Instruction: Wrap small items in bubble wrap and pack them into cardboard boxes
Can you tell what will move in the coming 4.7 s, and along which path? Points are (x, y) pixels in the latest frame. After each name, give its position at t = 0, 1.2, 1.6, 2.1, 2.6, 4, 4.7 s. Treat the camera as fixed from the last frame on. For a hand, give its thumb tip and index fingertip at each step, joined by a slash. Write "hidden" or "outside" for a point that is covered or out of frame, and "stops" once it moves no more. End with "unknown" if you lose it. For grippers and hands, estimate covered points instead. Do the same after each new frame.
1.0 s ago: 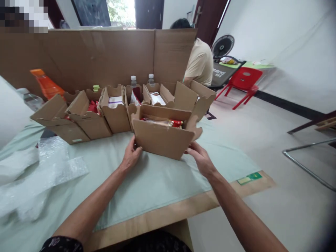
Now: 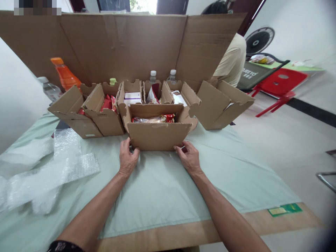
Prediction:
clear bubble wrap sheet: (58, 175) (58, 175) (58, 175) (58, 175) (79, 169) (135, 181) (141, 179)
left hand: (136, 147)/(134, 138) (135, 148)/(129, 135) (136, 166)/(129, 152) (80, 192)/(82, 181) (86, 184)/(87, 174) (134, 209)/(139, 195) (138, 183)/(144, 169)
right hand: (175, 146)/(176, 144) (180, 148)/(176, 143) (183, 145)/(183, 142) (178, 150)/(177, 147) (163, 160)/(161, 157) (150, 170)/(146, 167) (152, 176)/(146, 179)

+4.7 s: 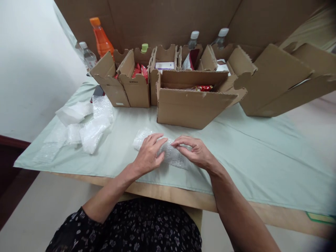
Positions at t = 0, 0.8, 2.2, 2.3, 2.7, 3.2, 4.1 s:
clear bubble wrap sheet: (164, 149) (161, 161) (157, 163) (157, 163) (158, 160) (159, 151) (161, 153)
left hand: (161, 151)/(169, 141) (149, 151)/(151, 153) (134, 169)/(138, 171) (134, 169)/(138, 172) (135, 169)/(138, 171) (145, 156)/(149, 153) (157, 159)/(154, 145)
right hand: (177, 146)/(171, 148) (175, 144)/(174, 145) (177, 135)/(176, 133) (174, 139)/(174, 136) (174, 138)/(173, 141) (173, 135)/(171, 130) (171, 156)/(168, 146)

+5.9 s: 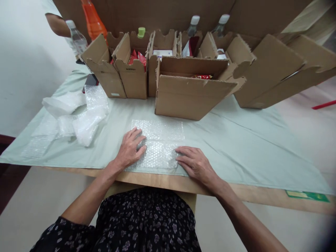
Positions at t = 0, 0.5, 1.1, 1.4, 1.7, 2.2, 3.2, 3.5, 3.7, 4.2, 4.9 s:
clear bubble wrap sheet: (156, 144) (160, 138) (163, 136) stops
left hand: (143, 145)/(146, 138) (158, 156)/(159, 147) (154, 155)/(154, 148) (144, 153)/(147, 144) (141, 143)/(144, 134) (142, 134)/(143, 137) stops
right hand: (180, 159)/(176, 161) (181, 146)/(179, 147) (183, 143)/(183, 145) (187, 142)/(187, 145) (190, 140)/(190, 145) (187, 138)/(189, 143) (187, 141)/(188, 141) stops

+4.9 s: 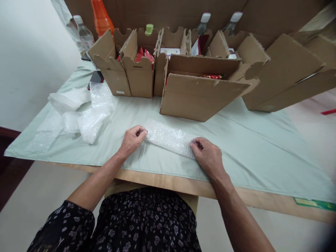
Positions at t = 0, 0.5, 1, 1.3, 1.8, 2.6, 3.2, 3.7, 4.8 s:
left hand: (146, 131)/(145, 135) (146, 133)/(146, 135) (146, 134)/(146, 136) (146, 134)/(146, 136) (146, 134)/(147, 135) (146, 134)/(147, 136) (146, 134)/(147, 133) (146, 133)/(149, 133) (152, 128)/(154, 128)
right hand: (192, 144)/(192, 144) (192, 145)/(191, 145) (192, 144)/(190, 144) (192, 144)/(190, 144) (192, 144)/(190, 144) (193, 143)/(191, 143) (179, 146)/(176, 139) (183, 142)/(184, 143) (192, 136)/(186, 138)

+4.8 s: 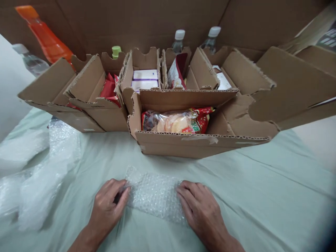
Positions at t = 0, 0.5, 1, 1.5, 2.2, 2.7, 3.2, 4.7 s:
clear bubble wrap sheet: (155, 195) (153, 195) (154, 194) (153, 192) (156, 198) (144, 229) (134, 220) (138, 212)
right hand: (184, 191)/(177, 192) (185, 194)/(178, 193) (185, 192)/(178, 193) (182, 197)/(178, 192) (190, 205)/(191, 204) outside outside/(159, 216) (150, 234)/(145, 224)

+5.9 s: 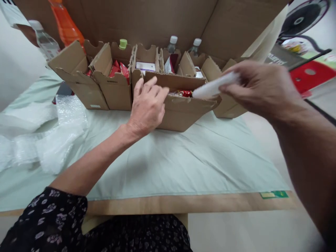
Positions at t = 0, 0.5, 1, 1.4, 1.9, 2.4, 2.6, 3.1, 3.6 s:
open cardboard box with a red snack bag: (173, 104) (173, 104) (175, 103) (156, 123) (208, 137) (237, 150) (233, 148) (247, 128) (231, 105)
clear bubble wrap sheet: (215, 85) (206, 101) (196, 118) (187, 133) hidden hidden hidden hidden hidden
left hand: (165, 107)/(174, 93) (164, 107)/(173, 101) unknown

